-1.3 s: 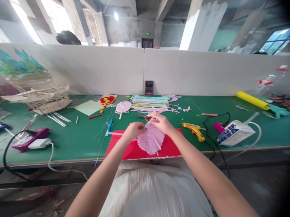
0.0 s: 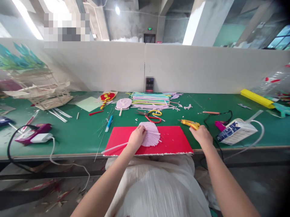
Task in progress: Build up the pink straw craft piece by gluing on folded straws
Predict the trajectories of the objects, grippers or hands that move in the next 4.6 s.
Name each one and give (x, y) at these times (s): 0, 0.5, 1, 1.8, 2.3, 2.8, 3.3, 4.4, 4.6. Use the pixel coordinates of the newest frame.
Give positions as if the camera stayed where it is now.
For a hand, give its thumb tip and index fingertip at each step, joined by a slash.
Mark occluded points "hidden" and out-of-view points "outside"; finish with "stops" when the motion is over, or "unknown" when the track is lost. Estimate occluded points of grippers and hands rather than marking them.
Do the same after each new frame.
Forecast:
yellow hot glue gun: (192, 125) (180, 117) (172, 123) (167, 128) (164, 128) (167, 128) (177, 130) (164, 129) (165, 129)
left hand: (145, 132)/(146, 132) (146, 132)/(146, 132) (157, 137)/(156, 129) (148, 129)/(150, 128) (148, 129)/(150, 128) (150, 129)/(151, 129) stops
right hand: (190, 127)/(198, 128) (174, 123)/(183, 122) (169, 128)/(176, 128) (168, 136)/(172, 131) (167, 136)/(169, 131) (170, 136)/(172, 131) (177, 138)/(182, 134) (168, 137)/(169, 133) (168, 137)/(169, 134)

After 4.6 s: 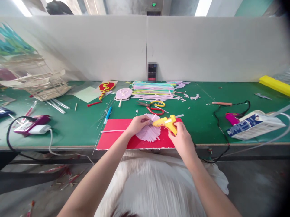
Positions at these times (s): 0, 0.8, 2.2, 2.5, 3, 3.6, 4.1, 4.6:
yellow hot glue gun: (167, 122) (167, 123) (175, 129) (175, 130) (176, 131) (197, 121) (198, 124) (198, 124)
left hand: (152, 122)/(151, 122) (150, 122)/(151, 122) (151, 122)/(151, 122) (151, 122)/(151, 122) (151, 122)/(151, 122) (150, 122)/(151, 122) (144, 126)/(149, 119) (147, 138)/(149, 129)
right hand: (171, 131)/(172, 127) (172, 131)/(172, 127) (180, 138)/(180, 135) (182, 139)/(182, 136) (184, 139)/(183, 136) (193, 126)/(201, 126) (163, 125)/(163, 122) (161, 129)/(159, 127)

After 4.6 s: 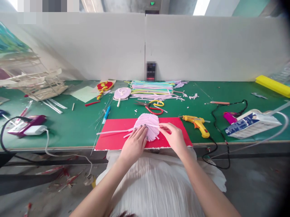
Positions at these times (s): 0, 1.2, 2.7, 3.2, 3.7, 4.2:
left hand: (146, 138)/(148, 129) (146, 138)/(148, 129) (149, 143)/(153, 134) stops
right hand: (160, 129)/(158, 127) (159, 136)/(155, 135) (161, 140)/(155, 135) (161, 140)/(155, 137) stops

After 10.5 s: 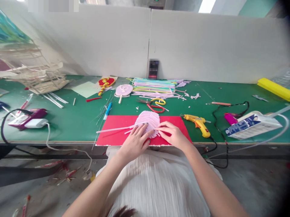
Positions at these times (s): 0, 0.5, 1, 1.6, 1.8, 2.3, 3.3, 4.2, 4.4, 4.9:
pink straw craft piece: (148, 124) (148, 125) (148, 125) (147, 125) (148, 124) (147, 124) (150, 125) (148, 106) (139, 109) (138, 112)
left hand: (149, 140)/(154, 131) (149, 140)/(153, 132) (149, 140)/(154, 132) (129, 127)/(131, 120) (142, 138)/(140, 124) (139, 124)/(140, 116) (140, 121)/(141, 111) (139, 108)/(144, 106) (134, 105)/(136, 102) (134, 109)/(136, 107)
right hand: (161, 132)/(155, 130) (161, 133)/(155, 131) (161, 134)/(156, 133) (164, 125)/(160, 124) (163, 125)/(160, 124) (163, 116)/(159, 116) (144, 111)/(143, 113) (160, 98)/(157, 98) (153, 102)/(150, 104) (152, 104)/(153, 101)

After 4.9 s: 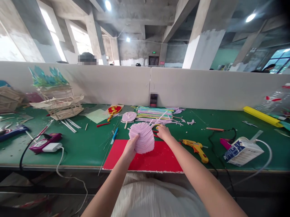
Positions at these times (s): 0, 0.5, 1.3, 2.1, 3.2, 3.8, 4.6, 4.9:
pink straw craft piece: (142, 137) (141, 139) (137, 126) (147, 131) (148, 134) stops
scissors with red and yellow handles: (156, 131) (157, 128) (163, 134) (165, 137) stops
left hand: (140, 135)/(140, 133) (138, 135)/(139, 133) (133, 123)/(134, 121) (143, 129)/(144, 126) stops
right hand: (154, 130)/(155, 127) (157, 126)/(159, 125) (161, 134)/(162, 139) (159, 132)/(161, 141) (159, 132)/(163, 142) (159, 133)/(166, 146) (160, 133)/(167, 146) (159, 135)/(165, 144)

